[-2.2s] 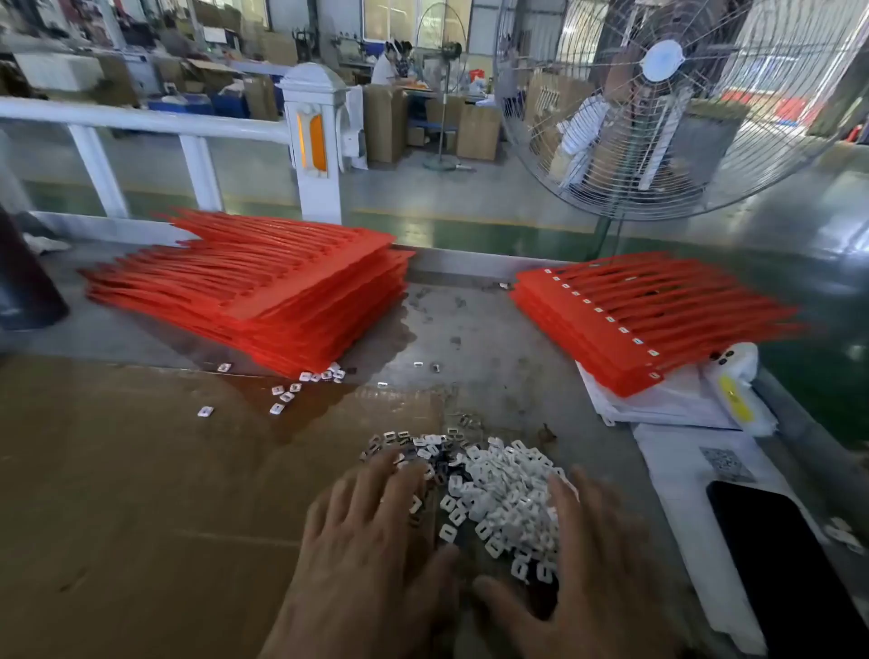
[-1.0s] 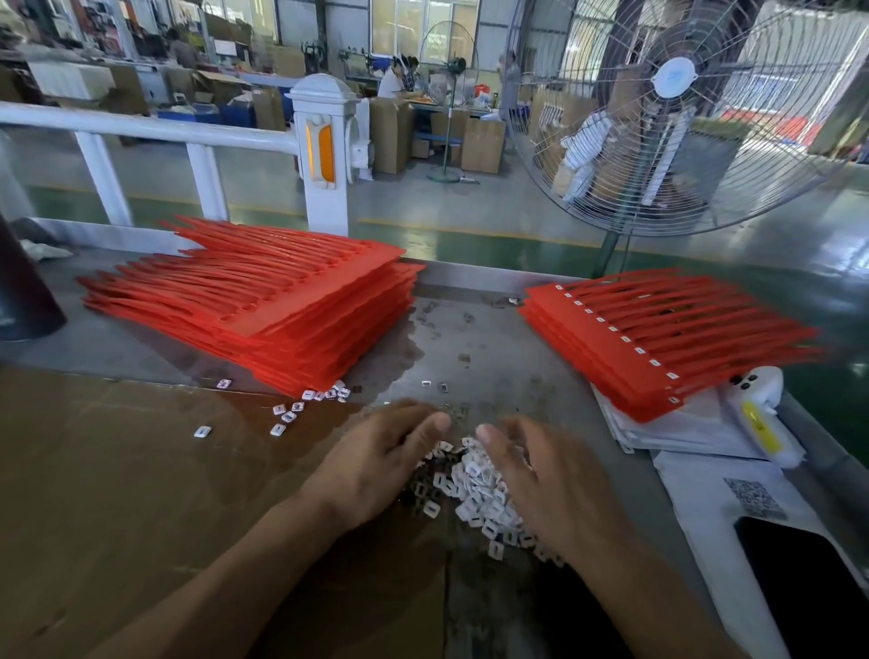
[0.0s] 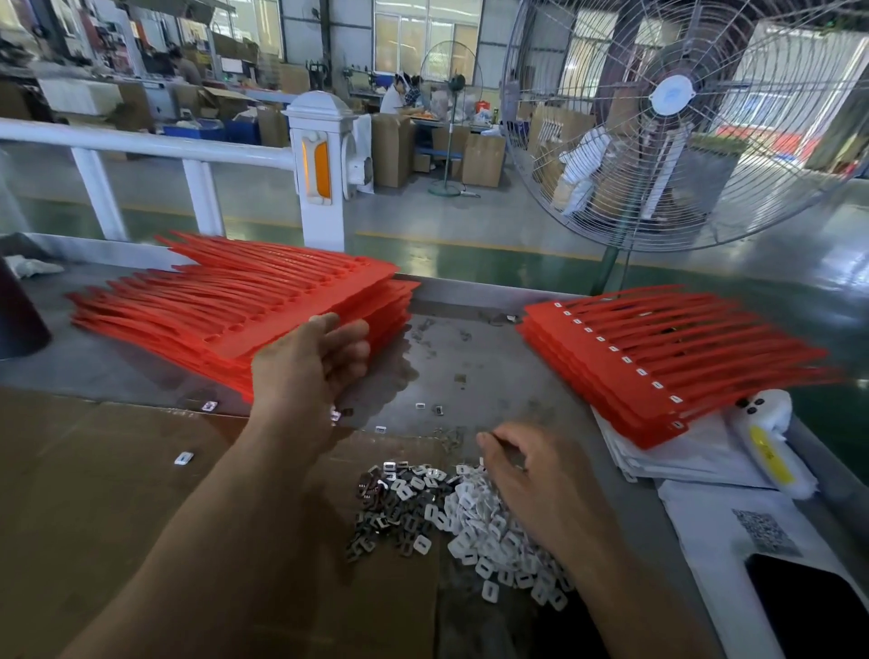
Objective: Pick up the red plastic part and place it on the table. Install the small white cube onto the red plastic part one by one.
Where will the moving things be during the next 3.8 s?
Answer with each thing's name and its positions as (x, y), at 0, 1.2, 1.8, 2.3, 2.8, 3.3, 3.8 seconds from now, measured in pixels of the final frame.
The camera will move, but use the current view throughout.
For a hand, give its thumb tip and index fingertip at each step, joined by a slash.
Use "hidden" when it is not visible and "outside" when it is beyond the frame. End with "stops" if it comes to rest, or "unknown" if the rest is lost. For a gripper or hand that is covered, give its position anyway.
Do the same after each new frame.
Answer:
red plastic seal strip: (263, 288) (333, 283) (455, 346) (474, 361) (471, 383) (474, 396) (479, 397)
left hand: (320, 319)/(338, 319) (423, 303)/(389, 258) (479, 433)/(475, 361) (453, 436)/(467, 380) (406, 417)/(405, 378) (389, 425)/(380, 384) (387, 423)/(386, 389)
right hand: (480, 436)/(483, 459) (488, 418)/(483, 429) (560, 390)/(565, 383) (560, 414)/(563, 408) (565, 423)/(565, 421) (570, 454)/(582, 465) (387, 511)/(389, 471)

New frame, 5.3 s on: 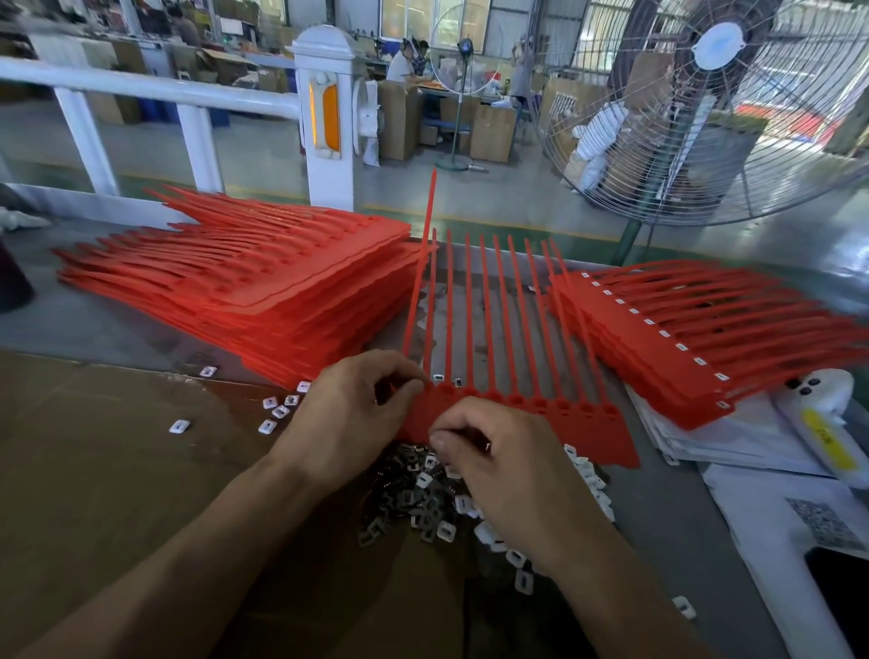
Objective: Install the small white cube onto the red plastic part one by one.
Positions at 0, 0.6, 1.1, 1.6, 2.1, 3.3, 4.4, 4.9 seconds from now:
small metal clip: hidden (449, 398) (462, 400) (407, 379) (403, 383) hidden hidden hidden
left hand: (419, 383)/(431, 381) (445, 400)/(456, 396) (462, 414)/(466, 392) (407, 381)/(411, 369) (398, 381)/(404, 370) (393, 396)/(409, 383) (400, 387)/(401, 363) (417, 379)/(428, 366)
right hand: (436, 433)/(429, 441) (453, 413)/(450, 403) (466, 398)/(469, 386) (451, 422)/(450, 403) (442, 431)/(451, 415) (398, 464)/(403, 434) (392, 448)/(396, 446) (444, 405)/(440, 408)

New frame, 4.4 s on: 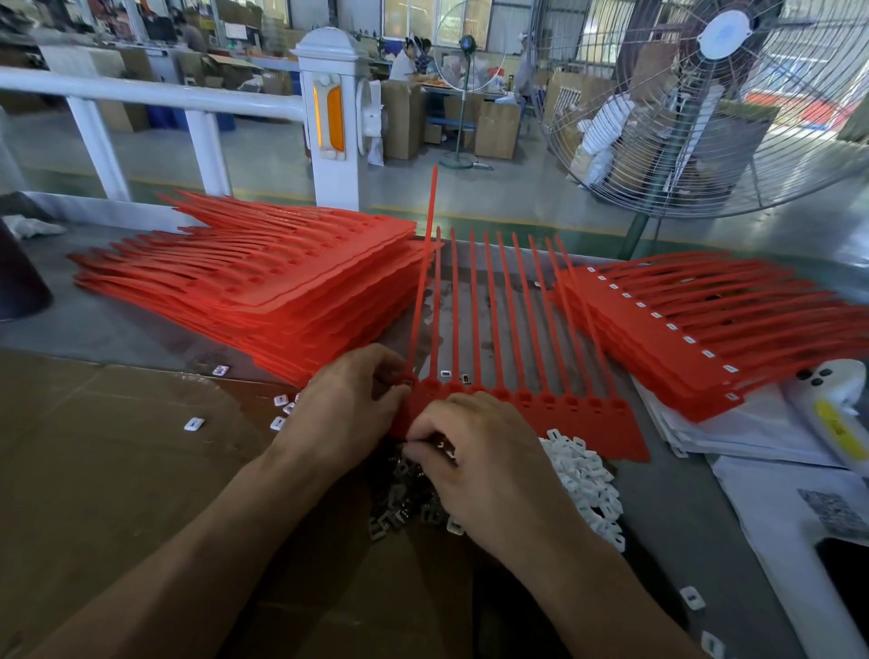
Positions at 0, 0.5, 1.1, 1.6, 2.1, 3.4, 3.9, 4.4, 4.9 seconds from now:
small metal clip: hidden (447, 403) (459, 386) (463, 389) (465, 382) (467, 380) (464, 378) (470, 388) (426, 381)
left hand: (407, 382)/(409, 359) (424, 374)/(434, 361) (460, 405)/(470, 385) (464, 408)/(467, 390) (462, 395)/(477, 376) (457, 375)/(463, 371) (463, 384)/(460, 389) (462, 394)/(465, 381) (423, 382)/(426, 374)
right hand: (400, 442)/(404, 440) (451, 399)/(447, 402) (468, 379)/(459, 393) (473, 379)/(462, 395) (473, 373)/(464, 390) (475, 373)/(464, 390) (472, 377)/(459, 385) (479, 373)/(461, 388) (499, 396)/(492, 373)

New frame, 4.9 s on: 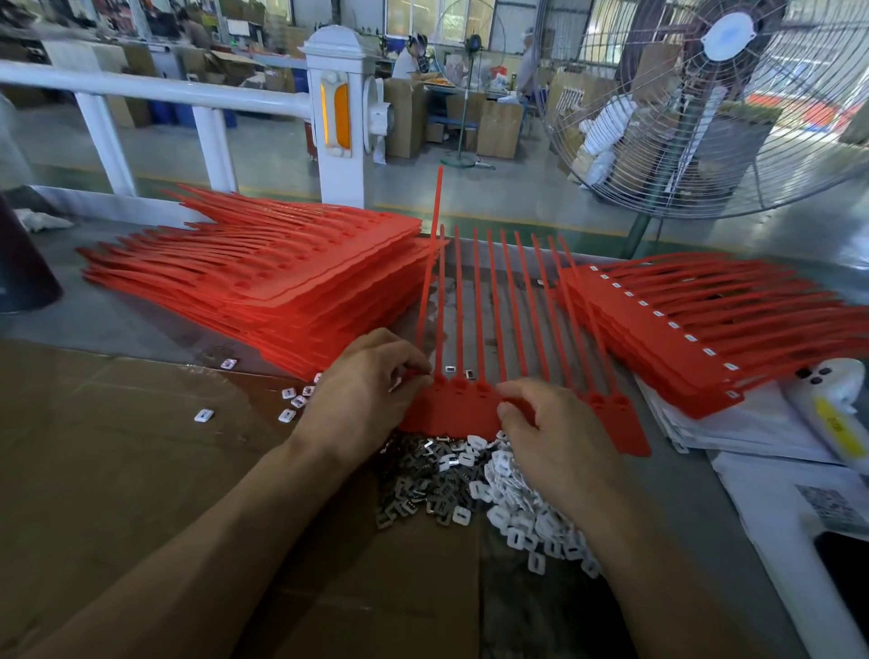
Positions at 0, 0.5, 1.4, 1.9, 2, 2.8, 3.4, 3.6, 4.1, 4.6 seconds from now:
small metal clip: hidden hidden hidden (425, 451) (425, 451) (478, 389) (480, 387) (480, 382) (464, 391) (464, 395)
left hand: (430, 378)/(433, 370) (440, 379)/(444, 372) (421, 377)/(428, 367) (422, 368)/(426, 364) (420, 368)/(427, 364) (473, 398)/(480, 380) (477, 393)/(482, 379) (472, 387)/(476, 378) (464, 382)/(466, 376) (457, 390)/(466, 380)
right hand: (505, 392)/(497, 370) (490, 401)/(490, 391) (493, 406)/(492, 410) (421, 458)/(424, 445) (424, 455)/(428, 453) (483, 379)/(467, 389) (488, 377)/(474, 400) (499, 366)/(477, 386) (503, 384)/(497, 393) (500, 388)/(497, 393)

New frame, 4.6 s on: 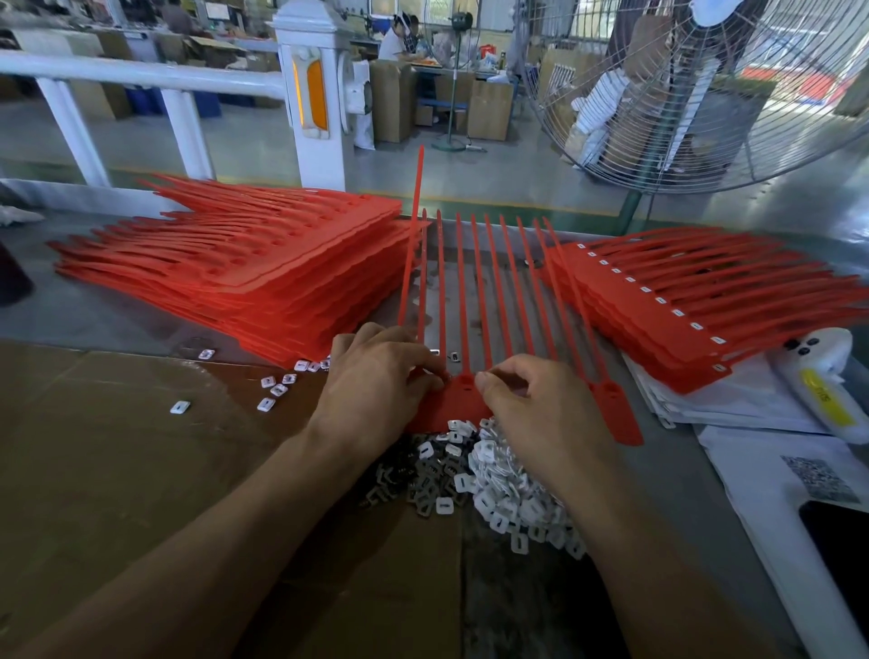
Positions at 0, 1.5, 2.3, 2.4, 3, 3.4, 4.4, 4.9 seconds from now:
small metal clip: hidden hidden hidden hidden hidden hidden (467, 354) (469, 379)
left hand: (439, 373)/(447, 363) (428, 382)/(455, 368) (389, 361)/(431, 352) (393, 359)/(431, 353) (391, 361)/(431, 354) (404, 359)/(439, 356) (436, 351)/(440, 344) (414, 359)/(415, 348)
right hand: (481, 369)/(479, 375) (464, 379)/(465, 391) (385, 440)/(389, 439) (385, 438)/(392, 435) (415, 412)/(416, 420) (418, 404)/(416, 409) (477, 343)/(469, 354) (471, 363)/(470, 373)

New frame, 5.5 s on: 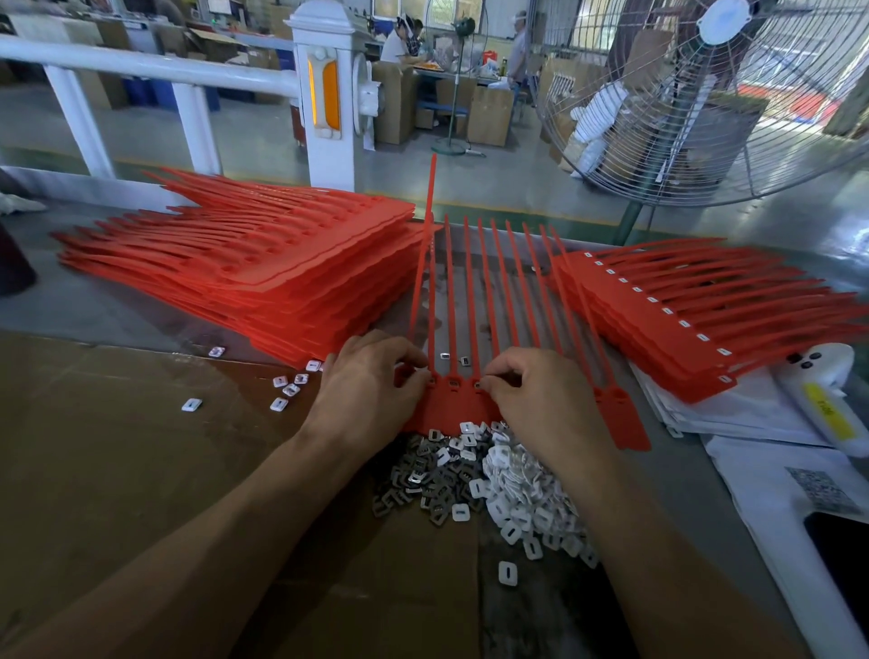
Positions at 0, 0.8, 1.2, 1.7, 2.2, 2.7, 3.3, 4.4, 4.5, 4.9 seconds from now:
right hand: (480, 375)/(475, 375) (445, 410)/(442, 403) (418, 422)/(422, 422) (420, 422)/(432, 428) (429, 410)/(420, 401) (516, 370)/(512, 366) (498, 375)/(490, 372) (451, 418)/(444, 413) (434, 425)/(432, 421) (410, 439)/(420, 437)

